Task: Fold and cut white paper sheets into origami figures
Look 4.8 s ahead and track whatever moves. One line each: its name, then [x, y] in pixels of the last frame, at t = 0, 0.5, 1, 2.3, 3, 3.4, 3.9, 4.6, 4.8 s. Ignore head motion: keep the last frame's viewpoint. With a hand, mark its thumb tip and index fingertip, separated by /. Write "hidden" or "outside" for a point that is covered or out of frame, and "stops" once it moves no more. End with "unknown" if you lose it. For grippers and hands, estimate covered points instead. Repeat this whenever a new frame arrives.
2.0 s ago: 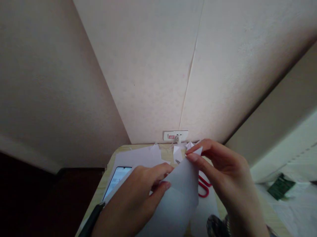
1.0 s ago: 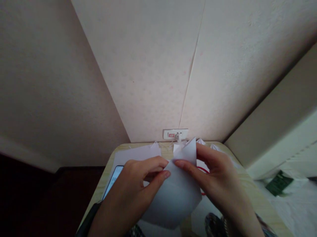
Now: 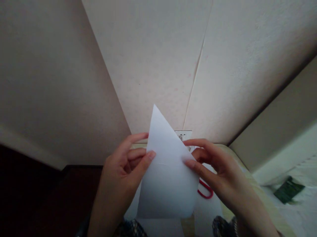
white paper sheet: [167, 176] [169, 178] [171, 174] [184, 163] [169, 177] [165, 176] [184, 183] [189, 196] [189, 196]
left hand: [157, 151]/[151, 138] [141, 144]/[147, 139] [137, 144]/[144, 136] [156, 148]/[162, 150] [145, 145]/[155, 154] [148, 144]/[159, 152] [174, 165]/[185, 173] [179, 168]/[184, 177] [181, 167]/[187, 176]
right hand: [184, 159]/[180, 149] [203, 156]/[184, 155] [206, 153]/[193, 146] [212, 161]/[211, 140] [214, 183]/[184, 181] [200, 191]/[173, 184] [185, 169]/[186, 177] [175, 170]/[183, 176] [176, 170]/[188, 177]

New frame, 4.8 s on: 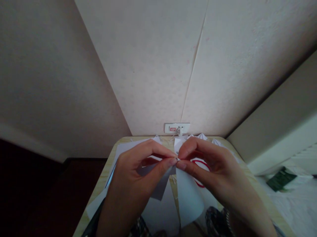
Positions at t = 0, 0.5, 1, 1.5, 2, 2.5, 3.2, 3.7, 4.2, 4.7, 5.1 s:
white paper sheet: [182, 183] [183, 183] [183, 189] [184, 186] [184, 185] [183, 185] [185, 183] [183, 185] [178, 182] [172, 150] [161, 139]
left hand: [175, 156]/[180, 164] [176, 158]/[179, 153] [179, 162]/[182, 143] [177, 162]/[181, 147] [174, 158]/[178, 165] [176, 158]/[180, 163] [178, 159]/[177, 165] [175, 155]/[176, 160] [176, 158]/[178, 161] [137, 133]/[136, 134] [126, 132]/[125, 140]
right hand: [170, 159]/[181, 165] [174, 154]/[189, 166] [177, 156]/[183, 164] [178, 153]/[181, 161] [177, 157]/[187, 167] [177, 158]/[189, 169] [178, 157]/[188, 169] [176, 156]/[183, 167] [175, 156]/[183, 170] [231, 135]/[224, 121] [178, 153]/[192, 138]

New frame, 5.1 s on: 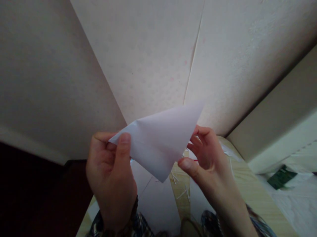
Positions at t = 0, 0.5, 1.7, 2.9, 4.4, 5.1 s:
white paper sheet: [159, 140] [167, 139] [174, 141] [163, 147] [175, 157] [164, 148]
left hand: [125, 133]/[123, 141] [135, 137]/[129, 145] [173, 156]/[173, 151] [173, 151]/[165, 149] [180, 159]/[169, 138] [175, 152]/[161, 141]
right hand: [176, 153]/[190, 138] [185, 145]/[187, 144] [182, 147]/[188, 152] [172, 153]/[183, 164] [183, 149]/[186, 155] [178, 152]/[182, 145]

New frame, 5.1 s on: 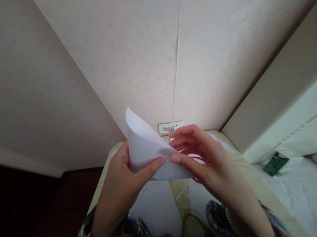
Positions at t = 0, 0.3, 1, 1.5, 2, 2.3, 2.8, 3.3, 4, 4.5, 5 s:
white paper sheet: [154, 151] [152, 152] [150, 148] [152, 150] [157, 153] [158, 153] [162, 148] [161, 146] [166, 141] [171, 144] [171, 143]
left hand: [166, 154]/[152, 143] [166, 154]/[150, 151] [166, 153]/[152, 144] [167, 152]/[154, 147] [170, 157]/[158, 144] [169, 164]/[161, 144] [167, 157]/[161, 148] [161, 153]/[157, 143] [164, 153]/[159, 146] [161, 152]/[157, 146] [158, 150]/[153, 148]
right hand: [168, 153]/[171, 146] [167, 154]/[176, 166] [166, 150]/[176, 164] [165, 151]/[176, 166] [168, 146]/[171, 163] [173, 142]/[176, 158] [177, 140]/[178, 156] [177, 140]/[179, 155] [175, 139]/[181, 154] [178, 141]/[183, 156] [176, 143]/[182, 158]

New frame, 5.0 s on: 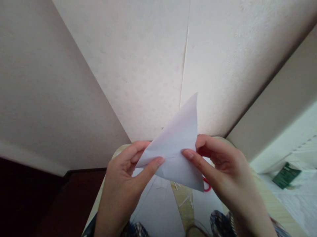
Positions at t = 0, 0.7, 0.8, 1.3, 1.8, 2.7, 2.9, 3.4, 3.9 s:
white paper sheet: [177, 148] [180, 151] [183, 150] [180, 152] [179, 152] [178, 156] [174, 160] [165, 167] [160, 158]
left hand: [165, 155]/[160, 152] [157, 156]/[157, 154] [153, 153]/[155, 150] [151, 155]/[156, 150] [149, 155]/[157, 152] [156, 161]/[158, 151] [159, 163]/[160, 157] [165, 164]/[165, 154] [163, 161]/[156, 151]
right hand: [183, 148]/[188, 163] [186, 147]/[189, 160] [189, 146]/[192, 159] [186, 147]/[191, 161] [186, 148]/[190, 162] [183, 150]/[187, 163] [179, 154]/[182, 167] [172, 160]/[178, 175] [168, 158]/[174, 171]

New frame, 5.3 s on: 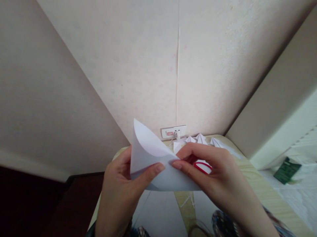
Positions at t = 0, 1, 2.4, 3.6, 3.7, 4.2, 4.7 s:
white paper sheet: [155, 160] [156, 160] [158, 166] [148, 182] [152, 177] [187, 191] [173, 224]
left hand: [162, 159]/[152, 154] [166, 162]/[157, 160] [158, 158]/[153, 155] [127, 146]/[124, 155] [129, 145]/[126, 154] [153, 152]/[152, 158] [137, 169]/[141, 176]
right hand: [171, 160]/[177, 174] [173, 160]/[180, 175] [173, 161]/[179, 181] [166, 171]/[173, 188] [169, 167]/[175, 183] [194, 169]/[205, 187] [184, 187]/[195, 208]

